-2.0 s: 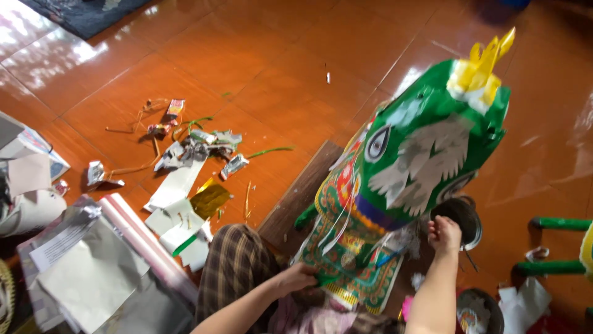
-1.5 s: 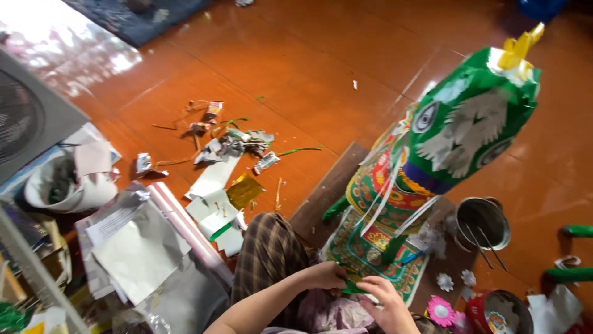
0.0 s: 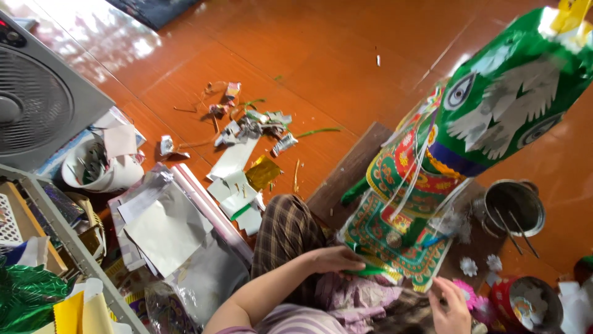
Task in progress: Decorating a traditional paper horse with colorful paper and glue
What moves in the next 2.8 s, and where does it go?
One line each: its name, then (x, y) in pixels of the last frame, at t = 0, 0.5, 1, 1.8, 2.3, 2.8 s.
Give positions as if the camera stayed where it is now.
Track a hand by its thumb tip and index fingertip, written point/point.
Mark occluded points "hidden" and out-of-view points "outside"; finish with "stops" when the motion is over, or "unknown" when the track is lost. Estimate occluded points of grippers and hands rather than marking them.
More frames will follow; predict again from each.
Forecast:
green paper horse ear: (371, 271) (362, 246) (359, 245) (365, 259) (386, 263) (388, 237)
green paper horse ear: (371, 271) (362, 246) (359, 247) (365, 259) (387, 265) (388, 237)
left hand: (363, 267)/(367, 269) (350, 254)/(357, 248) (347, 253)/(355, 251) (355, 267)/(361, 264) (375, 265)/(379, 268) (385, 254)/(385, 239)
right hand: (429, 297)/(433, 284) outside outside outside (469, 312)/(476, 304) (415, 258)/(435, 246)

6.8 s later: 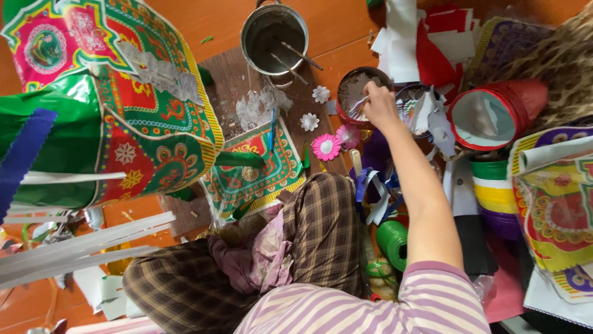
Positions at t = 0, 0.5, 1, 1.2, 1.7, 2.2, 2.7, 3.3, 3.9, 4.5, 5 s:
green paper horse ear: (306, 158) (306, 158) (306, 158) (306, 158) (306, 158) (306, 158) (306, 158) (306, 158) (306, 158) (287, 175) (271, 190)
folded pink banknote: (359, 107) (371, 111) (356, 124) (343, 139) (314, 208) (242, 269) (182, 242) hidden hidden hidden hidden
right hand: (368, 102)/(367, 94) (383, 111)/(391, 104) (372, 114)/(382, 110) (358, 133)/(370, 126) (318, 192)/(322, 177) (241, 236)/(234, 205) (203, 228)/(191, 222) (295, 189)/(291, 180) (331, 148)/(330, 145) (302, 184)/(302, 180) (276, 209)/(276, 206)

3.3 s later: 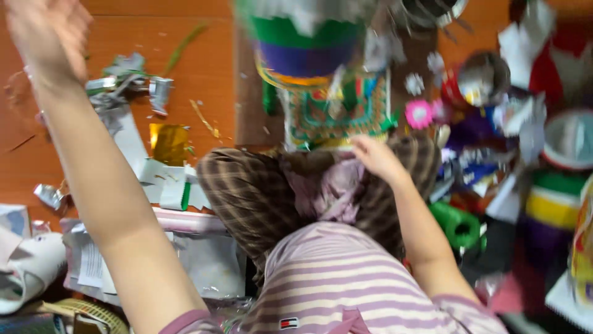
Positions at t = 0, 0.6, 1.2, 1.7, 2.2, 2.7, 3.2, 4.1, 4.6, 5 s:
green paper horse ear: hidden hidden hidden (329, 142) (311, 155) (309, 159) (283, 131) (269, 134) (277, 138) (274, 141)
green paper horse ear: (390, 122) (390, 122) (361, 133) (337, 142) (315, 153) (312, 157) (283, 132) (268, 135) (275, 139) (276, 141)
thin glue stick: (426, 27) (426, 27) (426, 27) (426, 27) (416, 20) (396, 33) (421, 53) (302, 171) (311, 162) (319, 165)
left hand: outside/(73, 5) (312, 163)/(311, 163) (305, 168)/(304, 163) (325, 167)/(333, 153) (312, 170)/(310, 167) (310, 169)/(313, 166) (292, 147)/(296, 145) (280, 144)/(286, 143) (277, 148)/(286, 149) (275, 150)/(284, 157)
right hand: (354, 150)/(352, 142) (391, 126)/(389, 124) (356, 150)/(356, 147) (331, 164)/(329, 161) (411, 37)/(411, 40) (396, 74)/(389, 65) (423, 103)/(423, 88) (352, 180)/(341, 172) (355, 179)/(343, 170) (356, 172)/(346, 165)

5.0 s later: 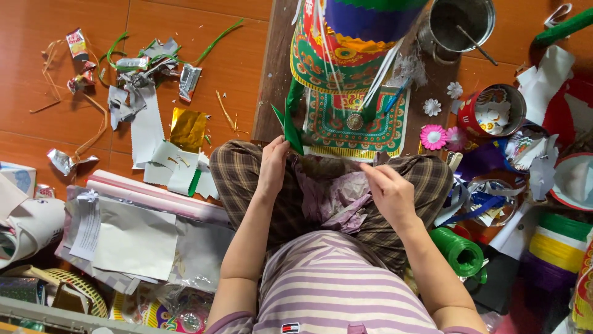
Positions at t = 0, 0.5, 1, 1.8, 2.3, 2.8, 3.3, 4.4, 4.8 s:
green paper horse ear: (289, 131) (289, 130) (287, 128) (332, 135) (212, 73) hidden outside outside hidden
green paper horse ear: (292, 131) (292, 130) (286, 128) (341, 135) (534, 10) hidden outside outside outside
thin glue stick: (341, 157) (344, 148) (394, 115) (491, 52) stops
left hand: (288, 140)/(297, 148) (288, 143)/(297, 148) (286, 142)/(294, 135) (333, 157)/(334, 157) (234, 95)/(240, 70) unknown
right hand: (369, 174)/(359, 166) (367, 177)/(359, 169) (388, 166)/(383, 159) (343, 157)/(336, 145) (517, 36)/(523, 41) outside outside outside outside

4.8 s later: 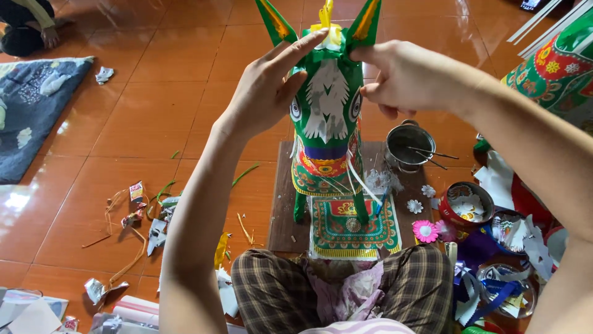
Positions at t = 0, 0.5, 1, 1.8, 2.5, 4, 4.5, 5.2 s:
green paper horse ear: (277, 22) (287, 27) (282, 28) (279, 10) (272, 31) stops
pink paper flower: (446, 231) (446, 231) (446, 231) (446, 231) (446, 231) (446, 231) (427, 222) (457, 231)
left hand: (299, 78)/(320, 34) (308, 75)/(310, 19) (304, 71)/(308, 17) (303, 47)/(305, 1) (327, 30)/outside (289, 235)/(293, 231) (302, 259)/(303, 252) (313, 268)/(315, 262)
right hand: (369, 89)/(350, 73) (363, 93)/(363, 69) (363, 93)/(358, 69) (365, 94)/(355, 63) (361, 91)/(346, 45) (349, 255)/(347, 269) (399, 224)/(402, 223) (448, 226)/(454, 226)

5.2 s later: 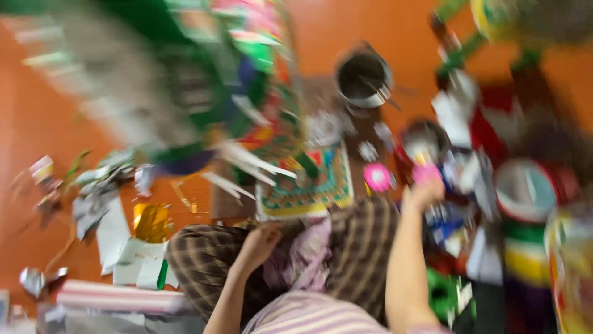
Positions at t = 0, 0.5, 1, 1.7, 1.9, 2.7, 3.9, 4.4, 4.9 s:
thin glue stick: (389, 98) (389, 98) (389, 98) (372, 96) (373, 97) (340, 108) (342, 114) (352, 121) (313, 215)
pink paper flower: (426, 175) (265, 214) (267, 233) (260, 233) (260, 231) (270, 220) (273, 219) (267, 205) (278, 194)
left hand: (281, 238)/(283, 230) (278, 206)/(283, 203) (275, 227)/(277, 225) (271, 226)/(276, 221) (269, 222)/(274, 215) (261, 225)/(265, 217) (266, 223)/(270, 218) (263, 204)/(269, 194) (276, 195)/(280, 188)
right hand: (418, 170)/(424, 169) (289, 226)/(279, 205) (354, 117)/(366, 109) (381, 111)/(380, 104) (384, 106)/(385, 104) (345, 126)/(340, 124) (346, 134)/(344, 126) (366, 132)/(362, 127) (337, 232)/(334, 228)

